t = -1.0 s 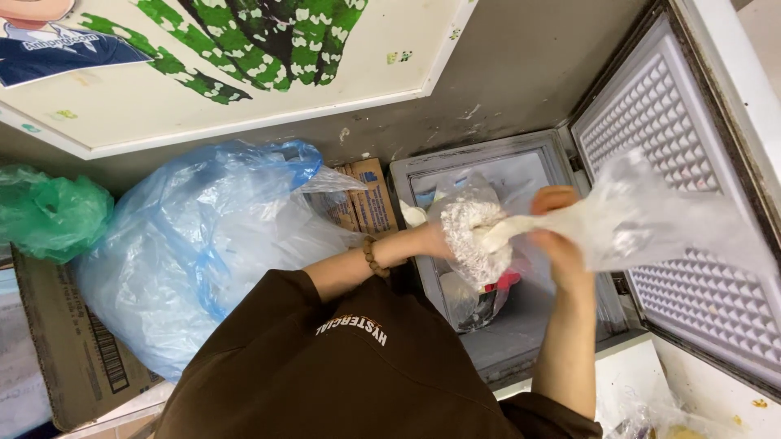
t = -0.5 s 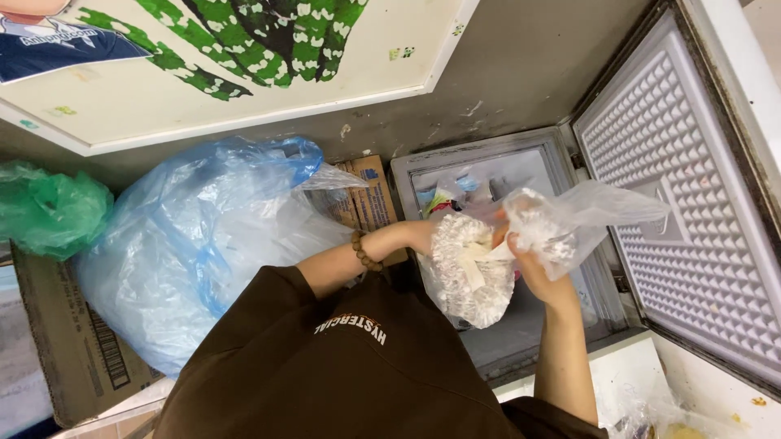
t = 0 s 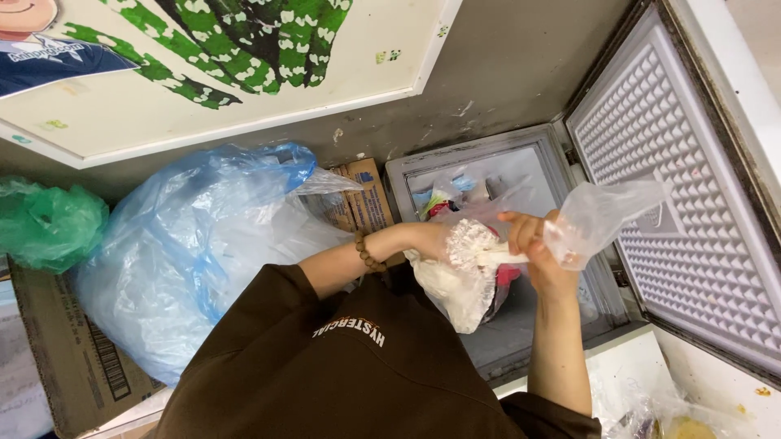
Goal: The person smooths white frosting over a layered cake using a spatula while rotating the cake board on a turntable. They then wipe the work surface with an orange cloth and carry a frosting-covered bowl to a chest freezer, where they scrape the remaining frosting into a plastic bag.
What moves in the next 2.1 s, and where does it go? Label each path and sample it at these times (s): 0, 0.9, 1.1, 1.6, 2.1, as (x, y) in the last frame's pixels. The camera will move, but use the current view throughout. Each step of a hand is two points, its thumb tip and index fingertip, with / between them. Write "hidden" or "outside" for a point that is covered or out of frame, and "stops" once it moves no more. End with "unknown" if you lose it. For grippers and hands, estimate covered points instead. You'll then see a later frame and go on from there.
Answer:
clear plastic bag of white frosting: (459, 276) (482, 290) (488, 287) (499, 294) (479, 304)
clear plastic piping bag: (571, 232) (561, 234) (572, 227) (624, 204) hidden
left hand: (463, 276)/(489, 252) (514, 277)/(515, 260) (515, 277)/(495, 272) (523, 275)/(502, 276) (501, 285)/(500, 279)
right hand: (538, 248)/(532, 236) (580, 215)/(559, 208) (618, 200)/(586, 221) (717, 164)/(670, 190) unknown

